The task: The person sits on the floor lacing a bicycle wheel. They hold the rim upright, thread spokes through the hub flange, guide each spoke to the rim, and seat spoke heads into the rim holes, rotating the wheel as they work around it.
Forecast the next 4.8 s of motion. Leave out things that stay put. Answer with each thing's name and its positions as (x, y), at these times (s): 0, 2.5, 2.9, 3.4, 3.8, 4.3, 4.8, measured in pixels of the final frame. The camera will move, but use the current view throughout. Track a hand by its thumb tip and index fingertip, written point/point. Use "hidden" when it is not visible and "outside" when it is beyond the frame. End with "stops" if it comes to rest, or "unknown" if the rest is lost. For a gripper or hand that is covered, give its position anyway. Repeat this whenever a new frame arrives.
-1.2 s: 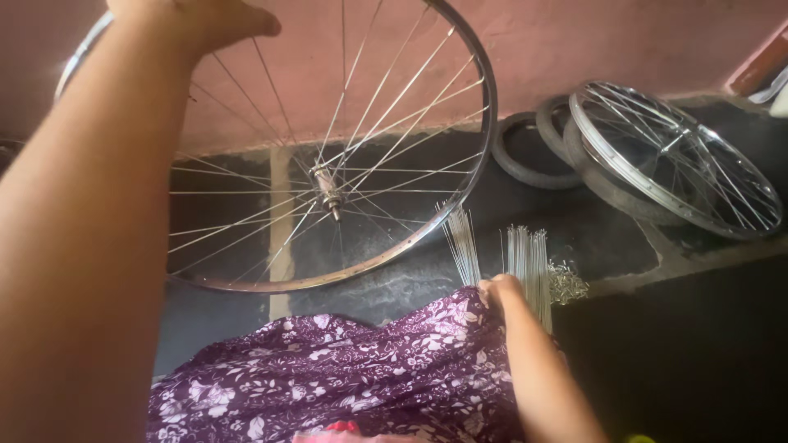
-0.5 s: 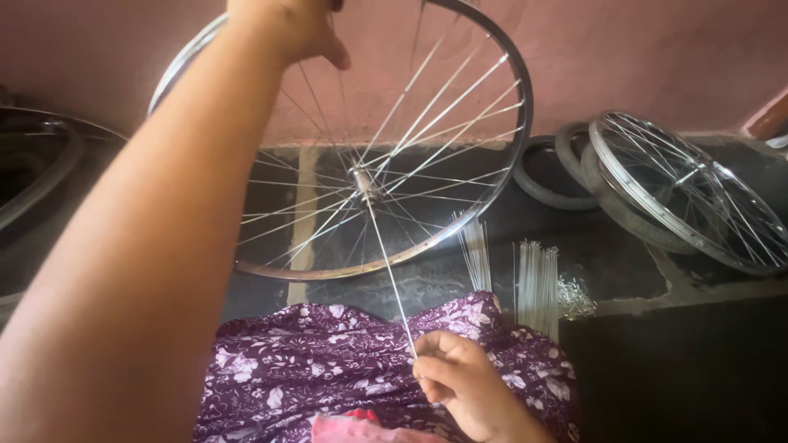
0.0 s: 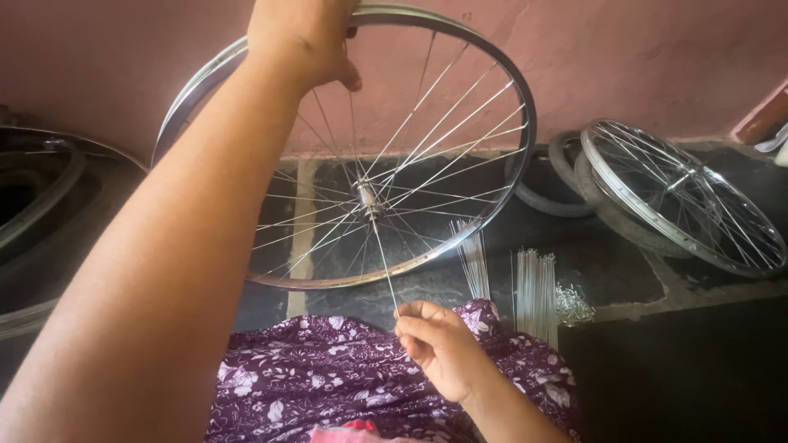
partly laced bicycle wheel: (359, 178) (357, 184) (334, 187) (332, 195) (334, 196) (334, 199) (344, 188)
thin steel spoke: hidden hidden hidden (379, 299) (364, 266) (368, 265) (382, 234)
left hand: (356, 88)/(341, 36) (319, 86)/(297, 46) (260, 101)/(226, 57) (249, 110)/(219, 67) (250, 111)/(217, 69) (251, 113)/(222, 69) (272, 99)/(247, 53)
right hand: (404, 322)/(401, 317) (487, 291)/(490, 296) (479, 305)/(477, 298) (390, 354)/(383, 348) (379, 306)/(370, 303) (382, 295)/(374, 293) (469, 253)/(472, 241)

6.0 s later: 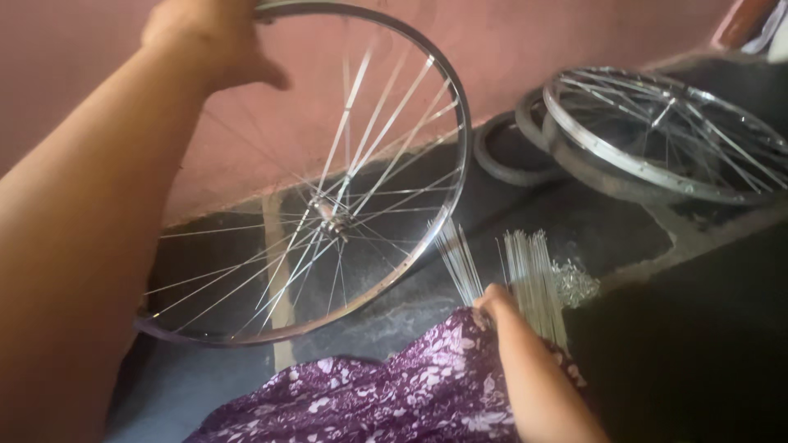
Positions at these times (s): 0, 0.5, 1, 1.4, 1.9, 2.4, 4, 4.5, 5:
partly laced bicycle wheel: (318, 199) (352, 190) (295, 218) (292, 225) (283, 230) (271, 249) hidden hidden hidden
thin steel spoke: hidden hidden hidden hidden (458, 295) (335, 355) hidden hidden hidden
left hand: (291, 91)/(257, 33) (174, 189)/(149, 174) (86, 169)/(66, 113) (175, 139)/(134, 107) (167, 145)/(148, 56) (138, 178)/(93, 146) unknown
right hand: (478, 302)/(488, 295) (477, 309)/(483, 302) (476, 305)/(479, 303) (474, 291)/(477, 287) (490, 356)/(475, 345) outside (477, 300)/(480, 287) (470, 299)/(474, 299) (455, 300)/(470, 302)

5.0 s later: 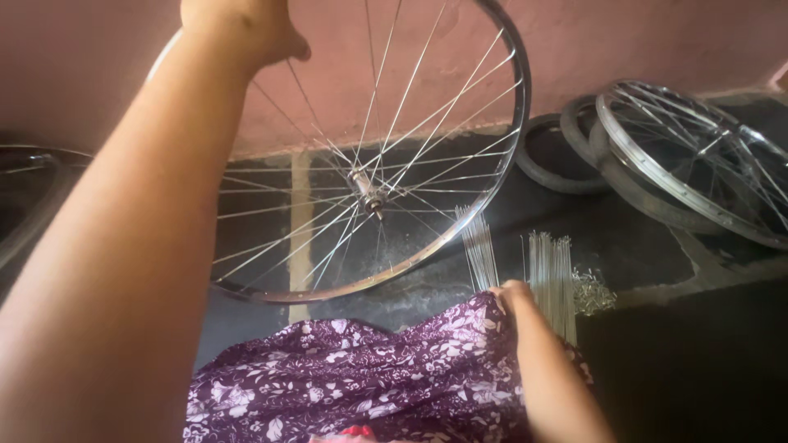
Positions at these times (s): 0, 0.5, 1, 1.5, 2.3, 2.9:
thin steel spoke: hidden (445, 293) (401, 286) (399, 278) (396, 272) (389, 261)
right hand: (479, 283)/(492, 287) (475, 394)/(465, 387) (430, 356)/(423, 344) (426, 329)/(417, 315) (426, 325)/(415, 311) (421, 310)/(410, 297)

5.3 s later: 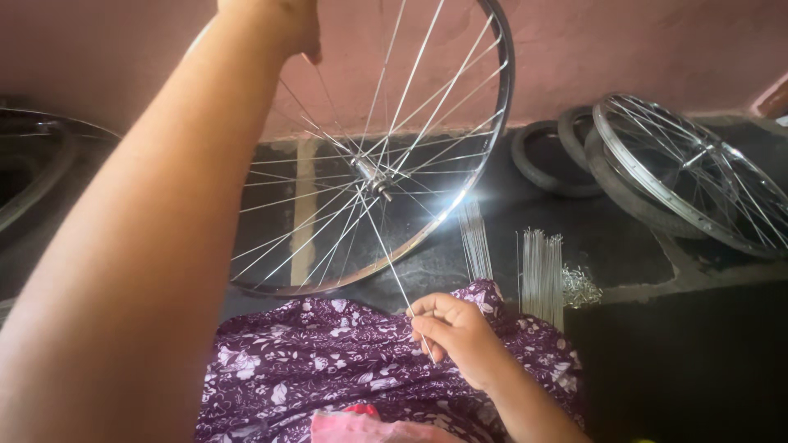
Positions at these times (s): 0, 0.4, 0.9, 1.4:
thin steel spoke: (395, 274) (391, 263) (383, 245) (384, 245)
left hand: (314, 59)/(300, 16) (333, 58)/(321, 10) (331, 61)/(320, 16) (329, 61)/(316, 22)
right hand: (417, 324)/(409, 318) (403, 295)/(397, 290) (398, 281)/(392, 276) (396, 281)/(391, 275)

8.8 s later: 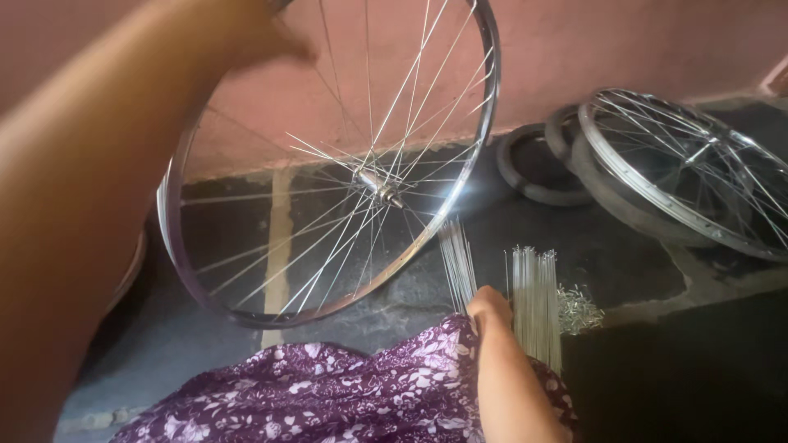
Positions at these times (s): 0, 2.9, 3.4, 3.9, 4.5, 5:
partly laced bicycle wheel: (362, 175) hidden (331, 174) (315, 159) (332, 159) (341, 169)
right hand: (478, 307)/(478, 304) (466, 276)/(477, 263) (467, 297)/(473, 288) (476, 292)/(477, 285) (470, 247)/(479, 239) (503, 242)/(496, 241)

